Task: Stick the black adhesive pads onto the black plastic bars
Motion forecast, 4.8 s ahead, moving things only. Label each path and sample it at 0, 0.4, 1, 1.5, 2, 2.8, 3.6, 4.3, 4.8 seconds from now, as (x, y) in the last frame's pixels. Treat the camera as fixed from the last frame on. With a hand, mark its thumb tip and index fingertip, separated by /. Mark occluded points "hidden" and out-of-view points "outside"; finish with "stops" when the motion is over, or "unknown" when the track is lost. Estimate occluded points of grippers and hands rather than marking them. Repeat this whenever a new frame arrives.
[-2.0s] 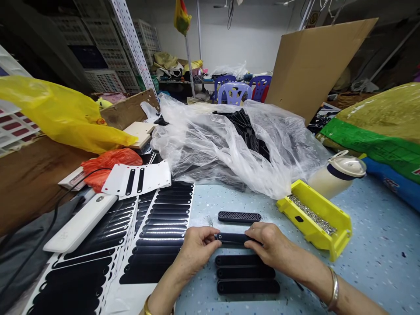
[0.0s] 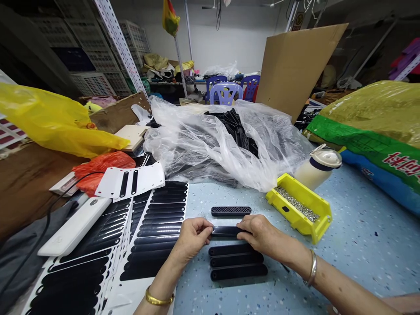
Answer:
left hand: (218, 227)/(215, 230) (218, 228)/(214, 231) (217, 228)/(214, 230) (216, 228)/(215, 230) (216, 227)/(215, 229) (216, 227)/(215, 230) (217, 225)/(214, 229) (231, 230)/(231, 229) (231, 231)/(230, 229)
right hand: (239, 235)/(239, 238) (239, 235)/(238, 238) (238, 235)/(236, 232) (238, 235)/(236, 231) (238, 236)/(235, 229) (240, 235)/(235, 227) (263, 224)/(259, 220) (240, 231)/(244, 233) (241, 221)/(257, 233)

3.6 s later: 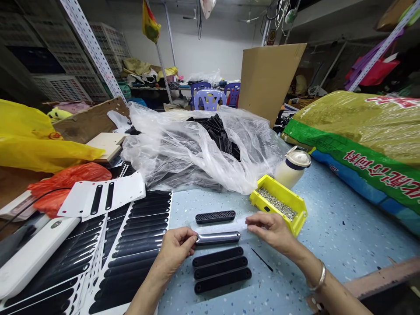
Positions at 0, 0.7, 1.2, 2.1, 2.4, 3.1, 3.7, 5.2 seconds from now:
black plastic bar with glossy pad: (218, 237) (217, 238) (217, 236) (218, 236) (219, 237) (219, 237) (218, 238) (218, 253)
left hand: (200, 235)/(198, 239) (216, 238)/(215, 237) (215, 239)/(215, 237) (217, 235)/(217, 237) (217, 235)/(218, 236) (220, 237)/(221, 236) (216, 240)/(219, 240) outside
right hand: (246, 228)/(243, 224) (225, 238)/(230, 239) (226, 227)/(241, 238) (220, 230)/(226, 238) (238, 212)/(239, 227) (233, 227)/(238, 236) (230, 236)/(228, 236) outside

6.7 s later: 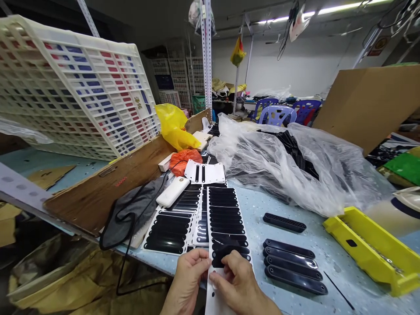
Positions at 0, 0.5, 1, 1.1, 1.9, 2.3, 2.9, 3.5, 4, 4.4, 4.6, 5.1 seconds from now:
black adhesive pad: hidden hidden hidden hidden (300, 253) (304, 262) (294, 243) (293, 220) (303, 214) (287, 216) (285, 223) (280, 224)
white backing sheet of black pads: (227, 243) (229, 240) (227, 237) (227, 237) (219, 233) (219, 217) stops
left hand: (216, 258)/(211, 261) (220, 257)/(218, 257) (222, 257)/(220, 265) (222, 255)/(220, 262) (207, 240)/(204, 235) (273, 232)/(269, 249) (275, 228)/(267, 226) (284, 209)/(279, 209) (264, 203)/(263, 201) (266, 219)/(269, 215) (265, 223)/(268, 218) (265, 223)/(268, 218)
right hand: (215, 275)/(219, 271) (221, 268)/(218, 263) (217, 252)/(223, 261) (219, 251)/(223, 260) (341, 273)/(326, 268) (351, 289)/(339, 273) (372, 280)/(361, 260) (301, 230)/(298, 224) (308, 219)/(304, 217) (295, 222)/(291, 220) (295, 227)/(290, 225) (291, 229)/(288, 230)

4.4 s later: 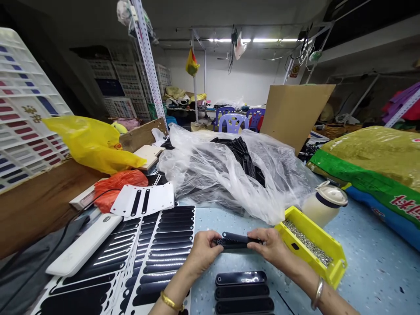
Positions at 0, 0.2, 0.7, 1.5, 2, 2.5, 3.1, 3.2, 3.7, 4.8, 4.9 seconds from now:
black plastic lattice bar: (234, 244) (235, 252) stops
black adhesive pad: (240, 238) (239, 248) (234, 251) stops
left hand: (220, 249)/(224, 241) (218, 256)/(222, 247) (217, 256)/(222, 247) (220, 255)/(222, 247) (220, 243)/(221, 245) (223, 240)/(222, 245) (222, 238)/(222, 245) (223, 239)/(222, 246) (224, 242)/(222, 246) stops
right hand: (248, 244)/(245, 242) (248, 253)/(244, 250) (245, 254)/(242, 257) (245, 254)/(244, 260) (246, 254)/(245, 260) stops

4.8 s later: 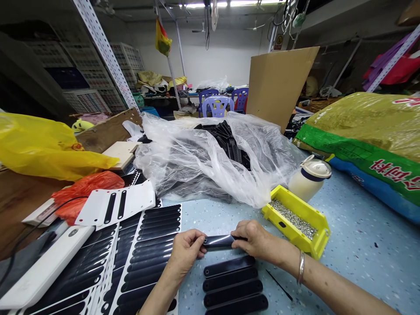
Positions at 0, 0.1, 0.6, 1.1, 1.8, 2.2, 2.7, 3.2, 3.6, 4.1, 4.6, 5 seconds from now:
left hand: (211, 235)/(208, 240) (211, 235)/(208, 240) (206, 233)/(208, 235) (217, 244)/(227, 236) (217, 241)/(227, 237) (214, 244)/(227, 239) (227, 274)/(231, 247) (229, 271)/(232, 246) (230, 270)/(233, 245) (229, 270)/(233, 247) (228, 269)/(233, 247) (221, 261)/(235, 247)
right hand: (233, 244)/(236, 248) (234, 244)/(235, 247) (234, 244)/(235, 247) (233, 245)/(231, 241) (233, 245)/(231, 240) (233, 246)/(230, 239) (233, 244)/(232, 241) (233, 244)/(230, 239) (234, 244)/(230, 239) (235, 246)/(231, 236) (247, 230)/(247, 234) (235, 239)/(237, 241)

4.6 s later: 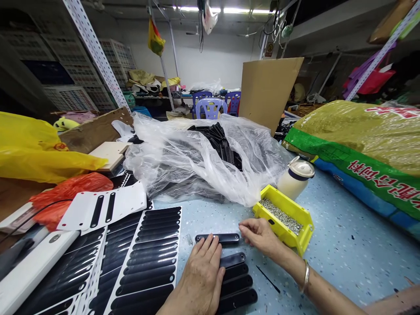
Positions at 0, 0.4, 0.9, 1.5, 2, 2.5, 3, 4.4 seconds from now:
black plastic lattice bar: (219, 239) (219, 239) (219, 238) (217, 240) (217, 241) (217, 276) (217, 280) (217, 255)
black adhesive pad: (219, 237) (219, 237) (219, 236) (217, 238) (217, 240) (217, 275) (217, 278) (217, 253)
left hand: (220, 267)/(225, 246) (214, 260)/(226, 245) (206, 241)/(213, 234) (207, 245)/(214, 238) (206, 249)/(214, 238) (218, 280)/(222, 284) (218, 277)/(210, 306) (206, 258)/(205, 259)
right hand: (238, 229)/(238, 233) (227, 238)/(229, 240) (230, 229)/(240, 239) (221, 230)/(227, 239) (237, 237)/(228, 221) (234, 269)/(225, 256) (222, 270)/(223, 273) (231, 232)/(232, 245)

